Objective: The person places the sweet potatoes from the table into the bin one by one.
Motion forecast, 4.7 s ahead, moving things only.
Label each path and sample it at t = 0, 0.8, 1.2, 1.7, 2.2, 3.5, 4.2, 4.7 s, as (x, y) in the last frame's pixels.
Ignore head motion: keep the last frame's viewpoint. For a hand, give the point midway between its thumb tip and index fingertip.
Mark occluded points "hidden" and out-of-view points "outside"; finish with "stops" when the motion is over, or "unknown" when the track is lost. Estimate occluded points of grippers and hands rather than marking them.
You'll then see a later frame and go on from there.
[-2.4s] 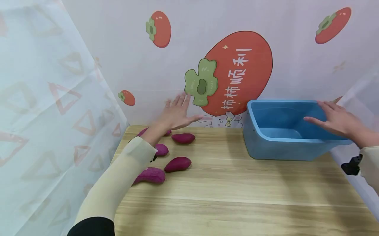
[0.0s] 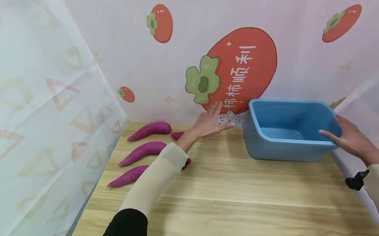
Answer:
blue plastic bin: (293, 130) (289, 129) (286, 130) (280, 130) (276, 130) (259, 130) (250, 130) (245, 130)
left hand: (227, 113) (238, 115) (246, 118) (252, 119) (250, 119) (231, 121) (221, 122) (214, 122)
right hand: (333, 123) (328, 123) (325, 124) (318, 125) (313, 125) (293, 126) (282, 126) (277, 127)

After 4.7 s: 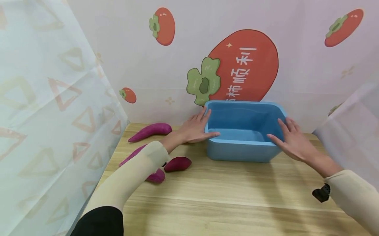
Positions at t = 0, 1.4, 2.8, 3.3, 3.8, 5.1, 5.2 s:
blue plastic bin: (245, 130) (236, 130) stops
left hand: (215, 122) (204, 121) (186, 129) (186, 139) (186, 153) (182, 165) (182, 166)
right hand: (276, 128) (268, 128) (271, 129) stops

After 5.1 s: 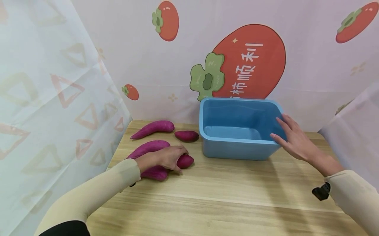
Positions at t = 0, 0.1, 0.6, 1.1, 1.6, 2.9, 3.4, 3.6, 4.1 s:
plump purple sweet potato: (182, 161) (182, 161) (184, 159) (184, 155) (183, 150) (175, 131) (177, 123) (180, 118) (190, 110)
left hand: (185, 164) (185, 164) (184, 162) (184, 157) (183, 153) (175, 134) (178, 127) (180, 122) (191, 114)

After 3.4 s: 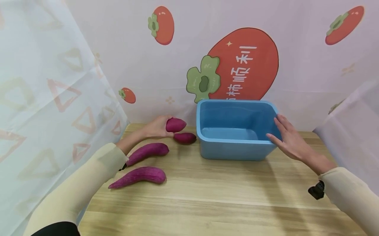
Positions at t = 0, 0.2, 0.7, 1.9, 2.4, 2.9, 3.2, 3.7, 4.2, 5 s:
plump purple sweet potato: (175, 125) (177, 120) (187, 112) (214, 107) (225, 110) (229, 111) (230, 112) (222, 124) (215, 136) hidden
left hand: (175, 129) (177, 124) (188, 115) (215, 111) (225, 114) (230, 115) (231, 115) (229, 107) (225, 102) (211, 97)

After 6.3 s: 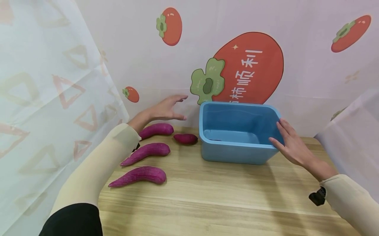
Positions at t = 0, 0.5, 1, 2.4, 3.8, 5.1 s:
left hand: (187, 107) (189, 117) (190, 126) (190, 138) stops

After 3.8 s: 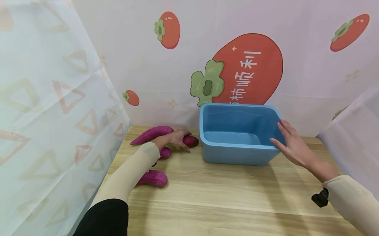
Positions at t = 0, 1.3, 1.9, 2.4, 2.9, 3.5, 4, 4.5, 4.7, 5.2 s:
slender purple sweet potato: (188, 141) (188, 137) (185, 133) (181, 131) (179, 128) (176, 123) (176, 118) (178, 114) (180, 112) (185, 109)
left hand: (190, 142) (189, 141) (187, 136) (183, 134) (180, 131) (177, 127) (178, 123) (181, 117) (182, 117) (187, 114)

